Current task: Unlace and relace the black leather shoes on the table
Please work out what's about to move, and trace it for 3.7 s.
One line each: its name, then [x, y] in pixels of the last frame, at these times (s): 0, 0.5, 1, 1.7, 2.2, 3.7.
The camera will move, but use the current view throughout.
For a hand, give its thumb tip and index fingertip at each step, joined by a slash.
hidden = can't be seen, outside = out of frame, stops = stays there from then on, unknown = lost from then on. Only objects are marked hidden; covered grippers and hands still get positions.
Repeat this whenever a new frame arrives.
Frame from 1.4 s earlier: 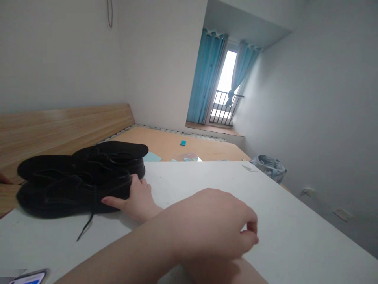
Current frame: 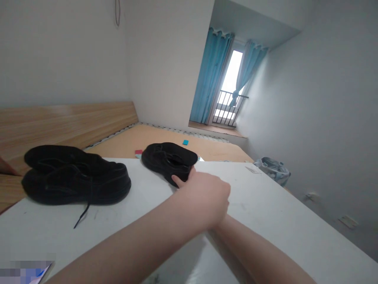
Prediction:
black leather shoe: hidden [237, 254] [218, 250] [218, 249] [214, 239] [222, 243]
black insole: hidden [261, 232] [244, 246] [239, 250] [235, 235] [240, 225]
black shoelace: hidden [231, 229] [216, 234] [206, 215] [250, 184] [253, 241]
left hand: [224, 201]/[221, 198] [208, 209]/[210, 210] [215, 207]/[206, 212] [204, 205]/[207, 201] [213, 200]/[208, 204] [231, 199]/[222, 208]

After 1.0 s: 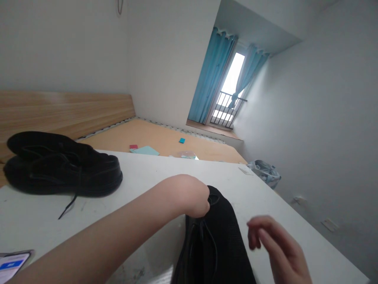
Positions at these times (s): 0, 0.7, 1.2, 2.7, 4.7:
black leather shoe: [204, 245] [204, 244] [201, 234] [208, 238] [208, 238]
black insole: [229, 241] [224, 245] [222, 231] [228, 222] [224, 248]
black shoelace: [204, 229] [195, 211] [240, 183] [239, 237] [239, 237]
left hand: [205, 203]/[196, 208] [194, 201]/[198, 198] [204, 196]/[199, 201] [221, 197]/[212, 205] [190, 209]/[211, 200]
right hand: [260, 230]/[245, 233] [201, 208]/[201, 204] [231, 181]/[238, 190] [213, 197]/[211, 197] [249, 273]/[250, 282]

